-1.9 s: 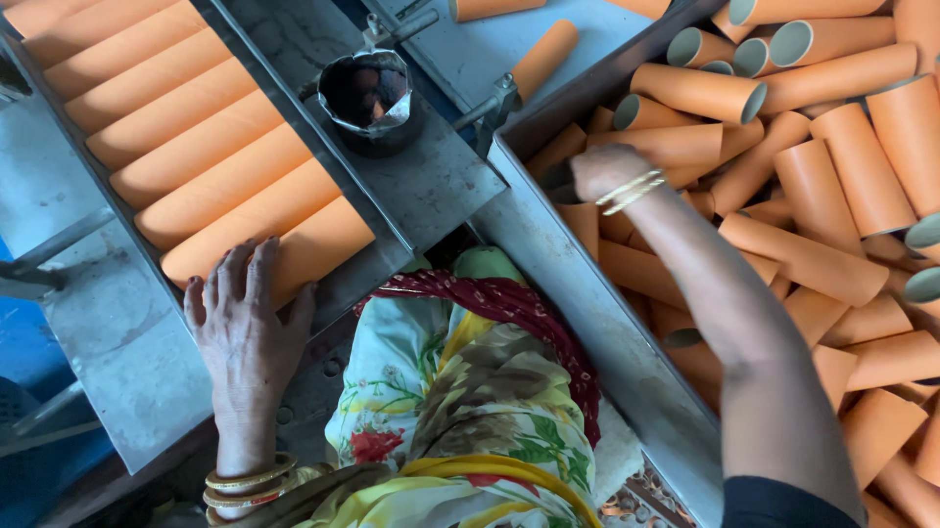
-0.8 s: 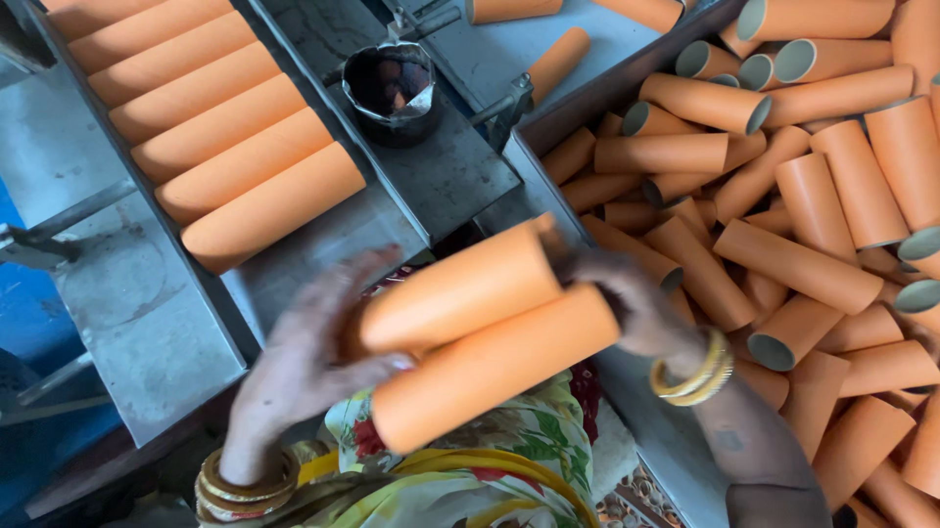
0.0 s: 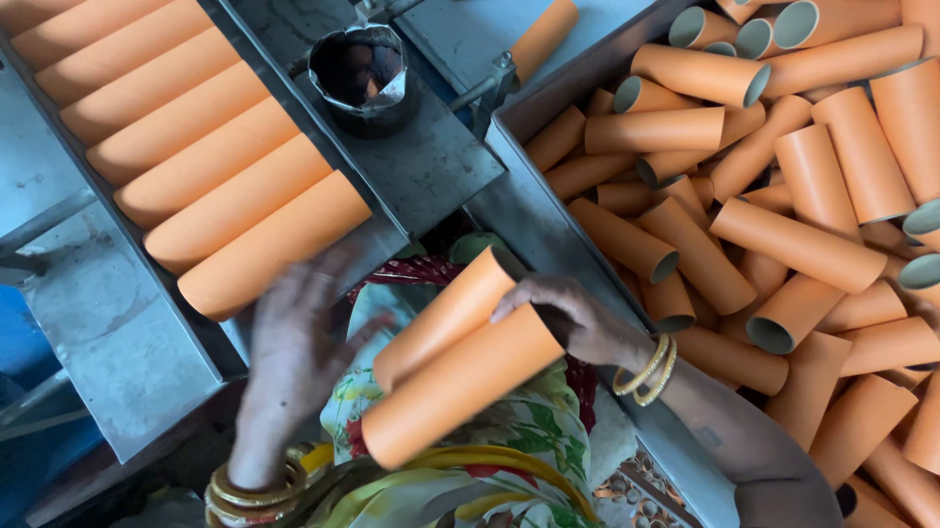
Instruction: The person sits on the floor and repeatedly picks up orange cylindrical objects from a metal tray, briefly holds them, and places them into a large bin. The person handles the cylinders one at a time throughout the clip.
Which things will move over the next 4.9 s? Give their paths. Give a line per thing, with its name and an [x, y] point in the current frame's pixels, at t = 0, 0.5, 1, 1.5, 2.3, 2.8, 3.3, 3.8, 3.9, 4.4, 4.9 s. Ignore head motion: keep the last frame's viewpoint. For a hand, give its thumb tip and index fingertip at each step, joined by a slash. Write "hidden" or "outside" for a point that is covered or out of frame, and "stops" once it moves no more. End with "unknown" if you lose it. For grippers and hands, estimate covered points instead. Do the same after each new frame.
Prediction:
orange cardboard tube: [446, 317] [382, 275] [202, 150] stops
orange cardboard tube: [463, 386] [478, 342] [471, 325] [398, 284] [232, 190] stops
orange cardboard tube: hidden hidden hidden hidden [671, 179] [406, 290] [288, 239] [260, 231] stops
orange cardboard tube: hidden hidden hidden hidden hidden hidden hidden [679, 201] [565, 303] [299, 298] [285, 152]
orange cardboard tube: hidden hidden hidden hidden hidden hidden hidden [688, 308] [602, 407] [511, 335] [490, 334]
left hand: [383, 327]/[352, 256] [380, 333]/[353, 248] [375, 331]/[339, 256] [381, 345]/[352, 262] [389, 330]/[349, 257] [390, 338]/[372, 261] [304, 298]/[261, 239] [434, 378]/[408, 275] [463, 421]/[450, 295] [371, 321]/[333, 242] [401, 348]/[373, 268]
right hand: [517, 326]/[501, 317] [524, 309]/[516, 288] [520, 292]/[504, 283] [612, 221]/[607, 204] [678, 219]/[725, 164] [571, 232]/[581, 173] [658, 213]/[656, 184] [766, 338]/[800, 269] [650, 435]/[659, 358] [541, 299]/[539, 269] [512, 338]/[516, 291]

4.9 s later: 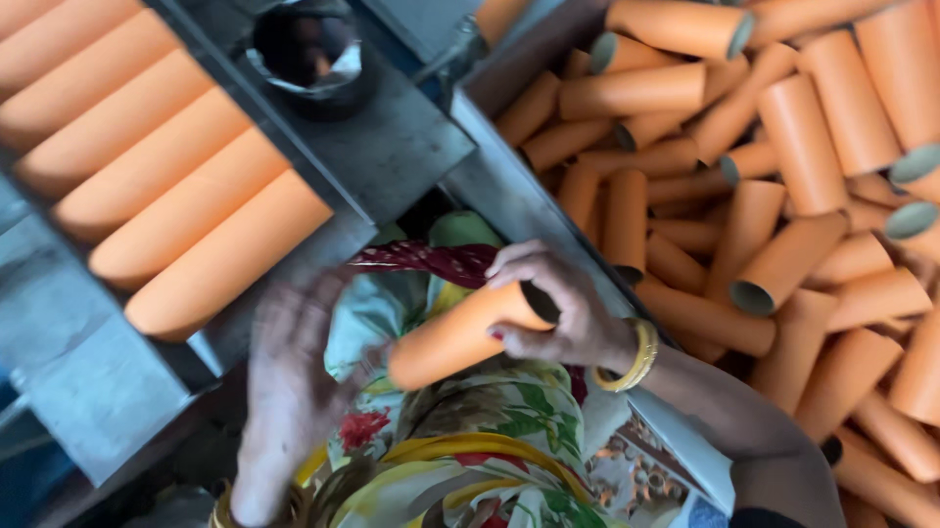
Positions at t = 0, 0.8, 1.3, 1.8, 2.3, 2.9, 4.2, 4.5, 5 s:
orange cardboard tube: [470, 334] [281, 274] [237, 243] stops
orange cardboard tube: hidden hidden [643, 166] [411, 329] [279, 273] [192, 207] stops
orange cardboard tube: hidden hidden hidden [725, 244] [709, 250] [545, 374] [232, 251] stops
orange cardboard tube: hidden hidden hidden hidden hidden hidden hidden [554, 317] [294, 287]
orange cardboard tube: hidden hidden hidden hidden hidden hidden [766, 140] [570, 234] [486, 260]
left hand: [381, 349]/[345, 269] [300, 303]/[246, 249] [342, 326]/[294, 264] [412, 374]/[417, 291] [307, 298]/[261, 244] [463, 399]/[464, 328] [319, 308]/[271, 251] [467, 375]/[460, 340] [306, 323]/[250, 261]
right hand: [496, 333]/[497, 284] [623, 266]/[627, 216] [716, 209]/[698, 176] [604, 286]/[593, 246] [732, 245]/[768, 221] [585, 448]/[622, 361] [860, 167]/[857, 146] [609, 308]/[603, 303] [528, 278]/[511, 260]

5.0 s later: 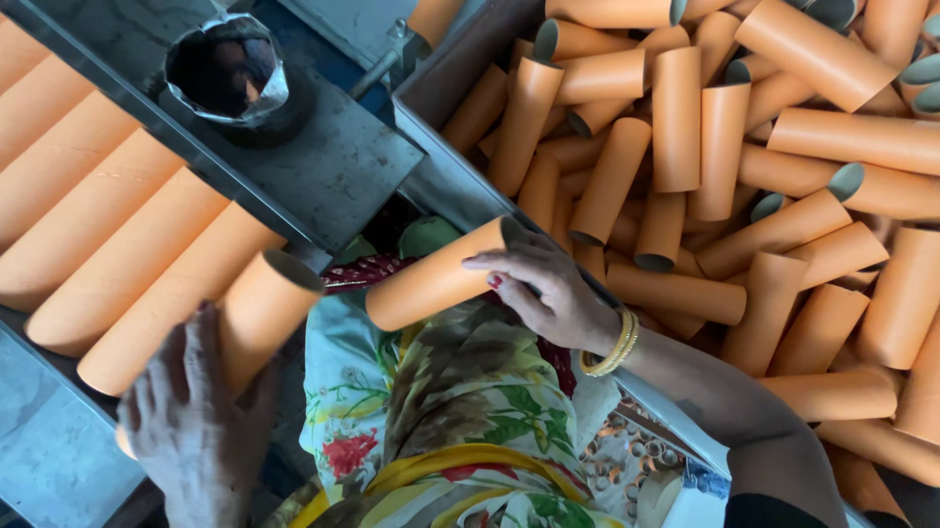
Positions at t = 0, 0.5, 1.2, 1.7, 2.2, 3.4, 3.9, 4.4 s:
orange cardboard tube: [235, 337] [171, 303] stops
orange cardboard tube: [444, 273] [414, 317] [242, 322] [211, 329] [116, 260] stops
orange cardboard tube: hidden hidden hidden [637, 160] [405, 335] [170, 292] [165, 302] [165, 302]
orange cardboard tube: hidden hidden hidden hidden hidden [664, 150] [468, 420] [245, 318]
orange cardboard tube: hidden hidden hidden hidden hidden hidden [501, 328] [471, 288]
left hand: [273, 359]/[200, 305] [400, 393]/[351, 310] [278, 344]/[207, 288] [305, 354]/[238, 291] [382, 381]/[351, 306] [258, 355]/[193, 303] [436, 422]/[392, 335] [262, 350]/[190, 299]
right hand: [495, 281]/[474, 265] [478, 333]/[450, 322] [577, 235]/[574, 198] [711, 166]/[682, 126] [544, 211]/[525, 180] [719, 164]/[725, 163] [560, 404]/[567, 393] [487, 310]/[463, 301]

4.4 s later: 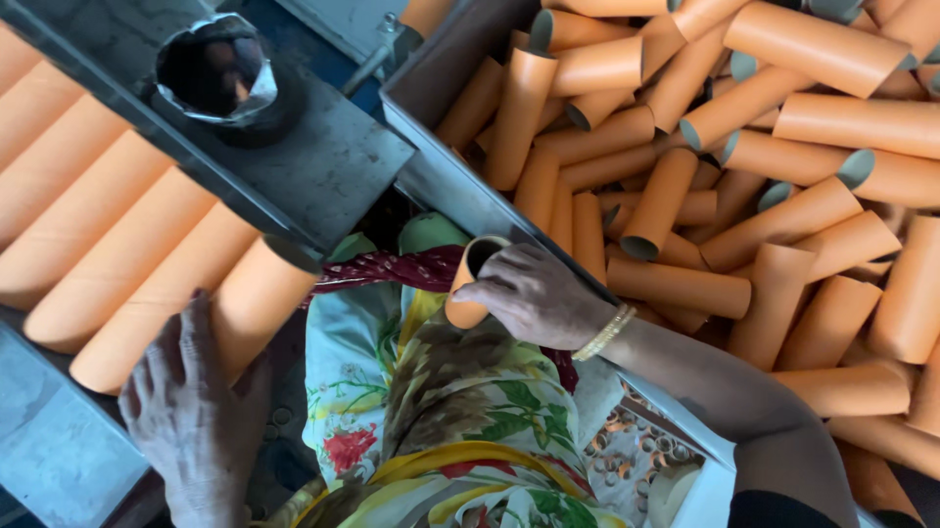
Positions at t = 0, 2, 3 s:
orange cardboard tube: [250, 312] hidden [124, 243]
orange cardboard tube: [473, 282] hidden [169, 286]
orange cardboard tube: hidden [687, 182] [242, 306]
right hand: [487, 303]/[463, 294] [734, 216]/[748, 181] [611, 71]/[639, 39]

